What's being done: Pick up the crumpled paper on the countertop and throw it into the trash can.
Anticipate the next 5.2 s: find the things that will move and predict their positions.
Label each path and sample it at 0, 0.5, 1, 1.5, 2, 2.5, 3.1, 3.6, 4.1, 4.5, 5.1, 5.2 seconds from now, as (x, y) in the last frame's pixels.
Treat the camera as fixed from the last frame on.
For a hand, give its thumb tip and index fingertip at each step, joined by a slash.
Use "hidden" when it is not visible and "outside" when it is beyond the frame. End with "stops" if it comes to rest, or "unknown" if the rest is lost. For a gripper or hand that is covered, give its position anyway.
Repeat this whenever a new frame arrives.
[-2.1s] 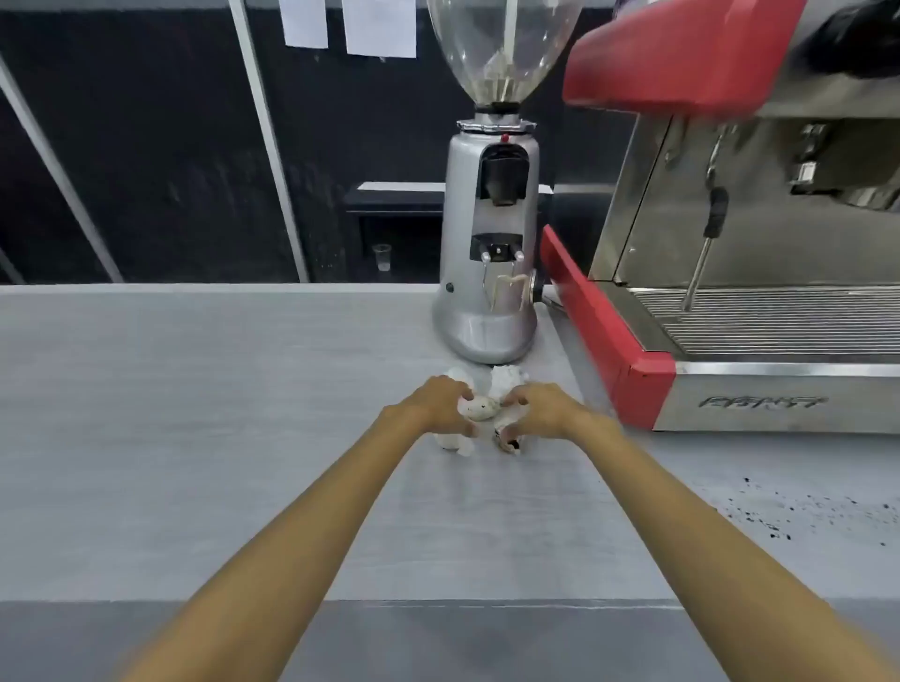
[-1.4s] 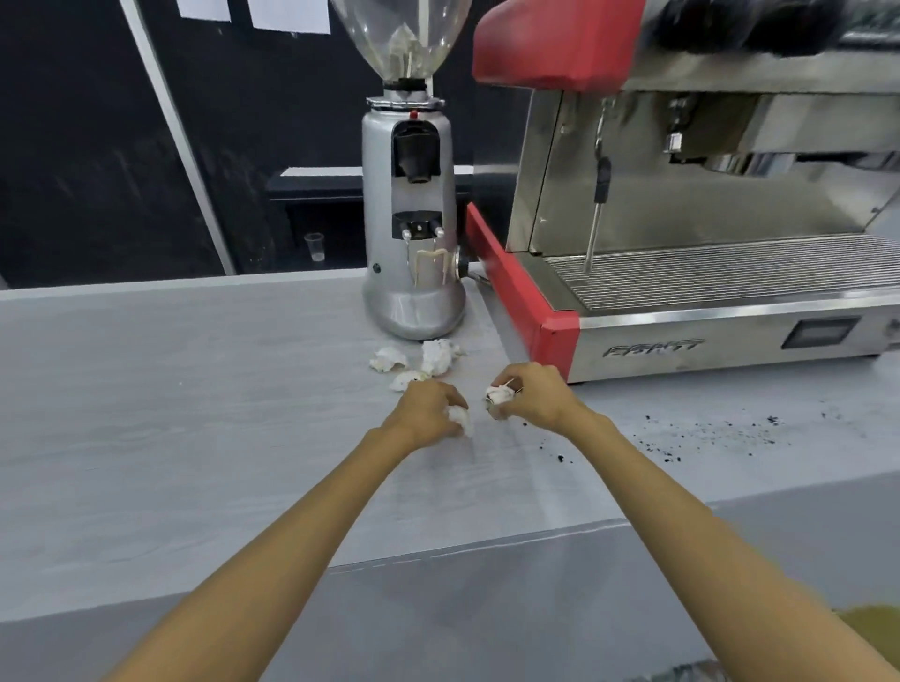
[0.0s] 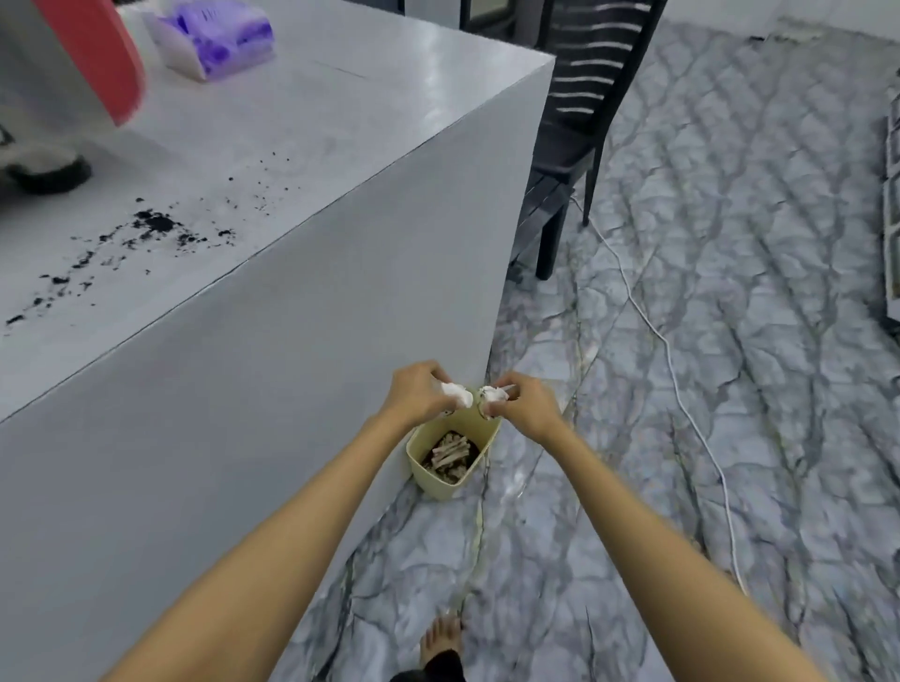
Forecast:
crumpled white paper: (457, 395) (446, 437) hidden hidden hidden hidden hidden hidden hidden hidden hidden hidden
crumpled white paper: (491, 398) (462, 433) hidden hidden hidden hidden hidden hidden hidden hidden hidden hidden
crumpled white paper: hidden hidden hidden hidden hidden hidden hidden hidden hidden outside (442, 422) (446, 417)
crumpled white paper: hidden hidden hidden hidden hidden hidden hidden hidden hidden outside (480, 412) (482, 411)
left hand: (465, 402)/(450, 386) (460, 408)/(449, 392) (463, 312)/(447, 295) outside unknown
right hand: (483, 410)/(491, 393) (463, 407)/(464, 395) (464, 325)/(460, 321) (15, 224)/(28, 206) unknown

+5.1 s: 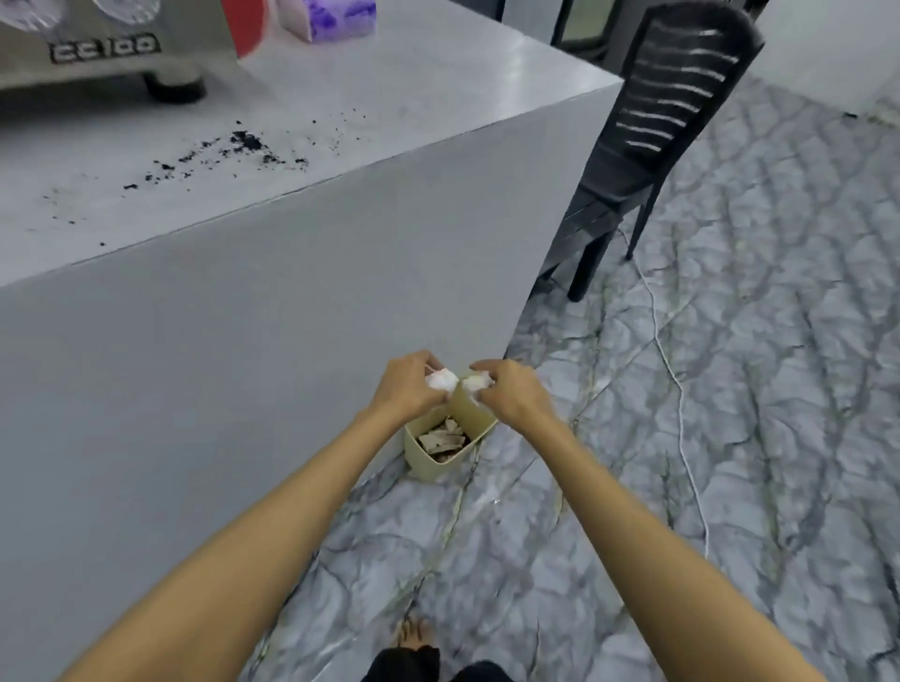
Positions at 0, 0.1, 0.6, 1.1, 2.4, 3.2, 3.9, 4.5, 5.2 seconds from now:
crumpled white paper: (442, 380) (447, 382) (464, 443) hidden hidden hidden hidden hidden hidden
crumpled white paper: (478, 381) (480, 386) (483, 423) hidden hidden hidden hidden hidden hidden
crumpled white paper: hidden hidden hidden hidden hidden outside outside outside (434, 317)
crumpled white paper: hidden hidden hidden hidden hidden hidden hidden outside (463, 327)
left hand: (452, 398)/(441, 372) (456, 397)/(445, 375) (465, 397)/(450, 379) (480, 259)/(447, 239) unknown
right hand: (476, 389)/(472, 364) (480, 390)/(483, 367) (484, 383)/(485, 374) (467, 254)/(464, 244) unknown

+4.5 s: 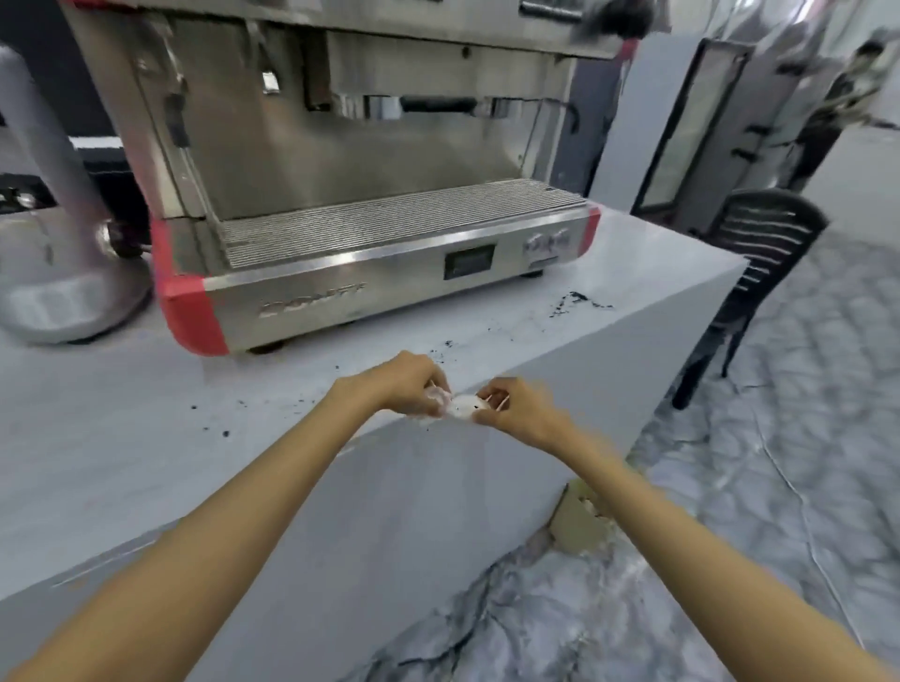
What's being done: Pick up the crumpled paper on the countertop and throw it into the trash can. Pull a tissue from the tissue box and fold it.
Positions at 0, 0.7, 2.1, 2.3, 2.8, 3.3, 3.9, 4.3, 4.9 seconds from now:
crumpled white paper: (437, 399) (689, 376) hidden hidden hidden hidden hidden hidden hidden
crumpled white paper: (467, 406) (718, 376) hidden hidden hidden hidden hidden hidden hidden
white tissue sheet: (575, 202) (575, 202) (575, 202) (575, 202) (575, 202) (575, 202) (575, 202) (591, 182) (629, 170)
left hand: (445, 406)/(452, 396) (688, 391)/(676, 382) (673, 402)/(660, 397) (712, 339)/(696, 335) (700, 225)/(680, 218) (626, 208)/(611, 202) (583, 219)/(552, 206) (578, 225)/(560, 219) (622, 157)/(598, 144)
right hand: (470, 415)/(475, 404) (705, 397)/(702, 393) (680, 406)/(671, 404) (713, 349)/(700, 348) (703, 230)/(693, 232) (626, 206)/(620, 206) (579, 206)/(572, 204) (592, 168)/(587, 171) (628, 144)/(622, 144)

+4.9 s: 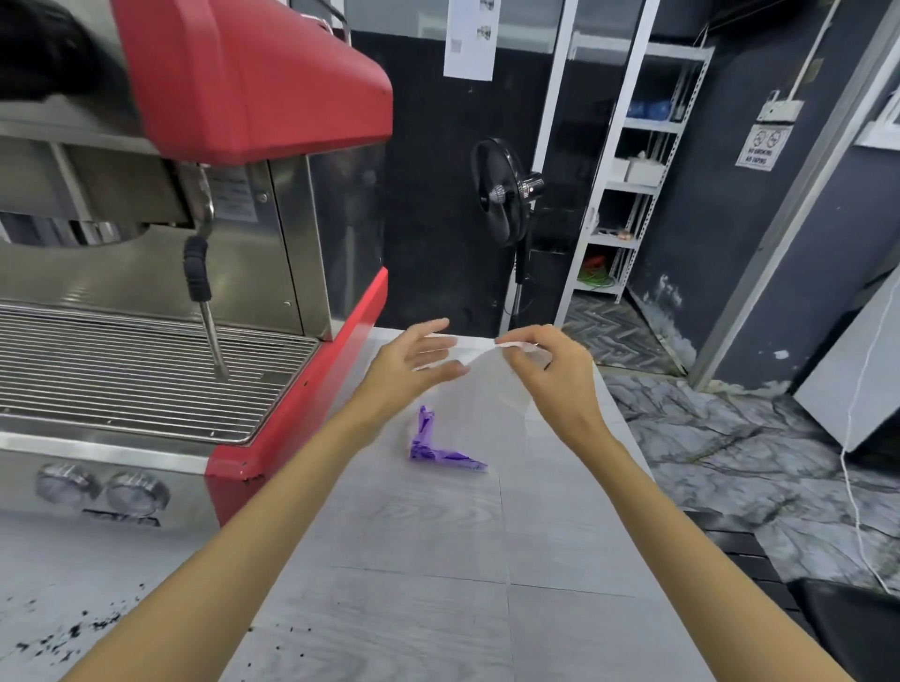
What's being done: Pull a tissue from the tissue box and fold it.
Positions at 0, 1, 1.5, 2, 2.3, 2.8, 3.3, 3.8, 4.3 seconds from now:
white tissue sheet: (481, 398) outside outside outside outside outside outside outside outside
left hand: (469, 366)/(452, 322) outside outside outside outside outside outside outside outside
right hand: (513, 341)/(500, 337) outside outside outside outside outside outside outside outside

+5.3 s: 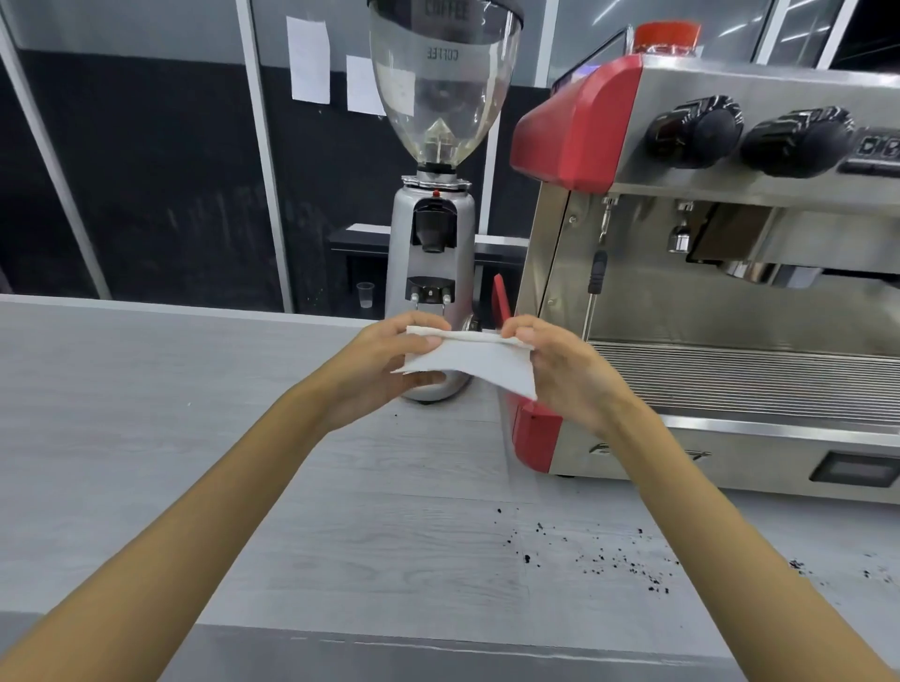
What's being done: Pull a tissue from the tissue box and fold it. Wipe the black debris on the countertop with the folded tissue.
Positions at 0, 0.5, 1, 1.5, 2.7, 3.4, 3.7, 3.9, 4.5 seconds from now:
white tissue sheet: (471, 357) (476, 381) (469, 366) (458, 363) (430, 372) (410, 408) (411, 416) (415, 438) (429, 455)
left hand: (445, 340)/(455, 334) (453, 359)/(449, 355) (445, 349)/(464, 339) (425, 361)/(438, 355) (395, 370)/(412, 364) (380, 398)/(386, 396) (379, 404)/(392, 404) (376, 431)/(392, 433) (391, 447)/(409, 448)
right hand: (509, 339)/(503, 340) (494, 351)/(501, 349) (488, 353)/(478, 347) (480, 360)/(474, 352) (461, 372)/(450, 365) (437, 403)/(429, 400) (439, 409)/(431, 408) (443, 428)/(434, 427) (464, 445)/(454, 445)

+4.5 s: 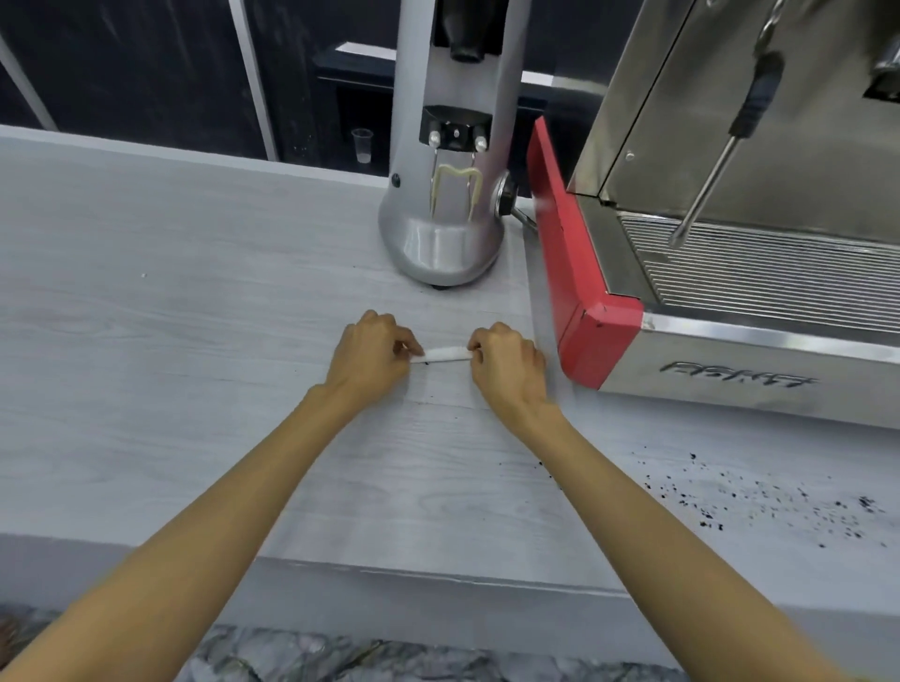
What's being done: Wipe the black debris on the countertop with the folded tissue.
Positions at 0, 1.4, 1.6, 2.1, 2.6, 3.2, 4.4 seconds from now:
white tissue sheet: (446, 354) (528, 457) (576, 424) (578, 462) (556, 439) (485, 470) (659, 417)
left hand: (400, 343)/(421, 346) (478, 457)/(503, 457) (525, 408)/(545, 406) (525, 437)/(547, 443) (506, 430)/(527, 430) (437, 501)/(453, 485) (618, 410)/(620, 398)
right hand: (491, 345)/(477, 343) (569, 431)/(558, 430) (624, 420)/(612, 418) (631, 465)/(611, 458) (601, 427)/(581, 424) (517, 431)/(498, 436) (719, 454)/(721, 456)

